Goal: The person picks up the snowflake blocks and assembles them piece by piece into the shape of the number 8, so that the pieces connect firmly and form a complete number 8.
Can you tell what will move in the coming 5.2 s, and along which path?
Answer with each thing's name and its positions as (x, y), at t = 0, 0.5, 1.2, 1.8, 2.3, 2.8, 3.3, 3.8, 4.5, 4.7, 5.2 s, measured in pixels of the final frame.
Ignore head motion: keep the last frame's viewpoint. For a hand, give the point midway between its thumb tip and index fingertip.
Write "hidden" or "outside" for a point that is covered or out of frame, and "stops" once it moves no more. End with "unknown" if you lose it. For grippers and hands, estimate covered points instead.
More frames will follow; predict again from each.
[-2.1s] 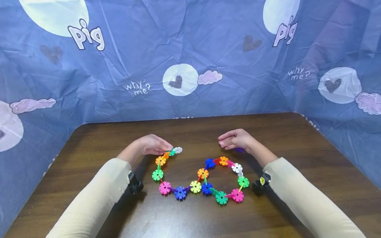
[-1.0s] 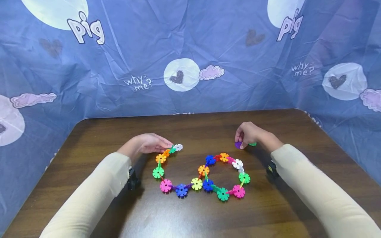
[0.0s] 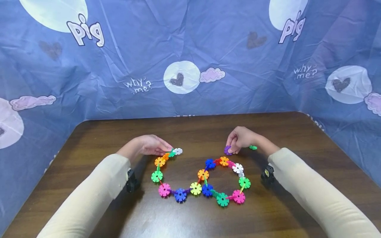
multicolored snowflake block chain: (203, 175) (203, 175) (203, 175) (203, 176) (203, 177) (203, 177) (207, 177) (209, 180) (207, 176) (204, 175) (195, 171)
purple snowflake block: (229, 151) (218, 149) (199, 149) (189, 150) (188, 151) (187, 152) (186, 151) (182, 159) (180, 153) (177, 152) (169, 152)
left hand: (171, 148) (171, 147) (171, 146) (171, 147) (173, 147) (174, 147) (172, 150) (170, 158) (178, 149) (175, 148) (167, 148)
right hand: (225, 148) (214, 145) (197, 146) (188, 147) (187, 146) (184, 148) (183, 145) (181, 152) (181, 147) (186, 144) (223, 134)

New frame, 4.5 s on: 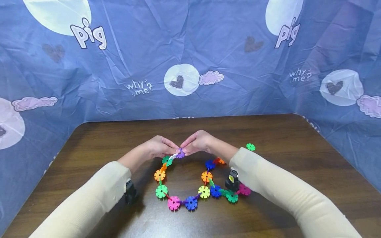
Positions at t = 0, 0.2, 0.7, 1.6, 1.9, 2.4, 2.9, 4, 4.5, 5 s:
multicolored snowflake block chain: (207, 177) (204, 175) (194, 172) (191, 172) (188, 172) (187, 172) (188, 172) (190, 171) (193, 169) (194, 169)
purple snowflake block: (180, 153) (177, 153) (169, 153) (164, 155) (160, 155) (161, 154) (164, 153) (166, 151) stops
green snowflake block: (251, 147) (251, 147) (251, 147) (242, 146) (225, 146) (190, 153) (173, 156) (171, 149) (174, 148) (174, 149)
left hand: (178, 150) (175, 149) (167, 149) (163, 152) (159, 153) (160, 151) (164, 150) (165, 148) stops
right hand: (181, 148) (185, 145) (222, 135) (238, 144) (221, 144) (189, 150) (173, 154) (171, 149) (174, 147) (190, 147)

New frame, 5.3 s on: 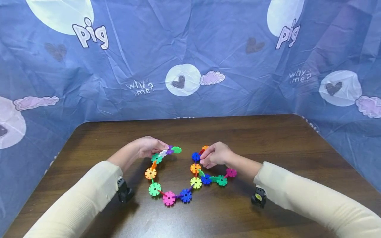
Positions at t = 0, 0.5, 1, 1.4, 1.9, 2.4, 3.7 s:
purple snowflake block: (170, 150) (171, 154) (176, 158) (178, 160) (181, 163) (182, 162) (181, 173)
green snowflake block: (176, 150) (177, 155) (183, 159) (185, 161) (187, 163) (188, 161) (187, 168)
left hand: (169, 148) (170, 151) (176, 154) (179, 155) (181, 157) (181, 158) (179, 169)
right hand: (198, 160) (193, 167) (194, 163) (193, 161) (193, 162) (194, 157) (188, 161)

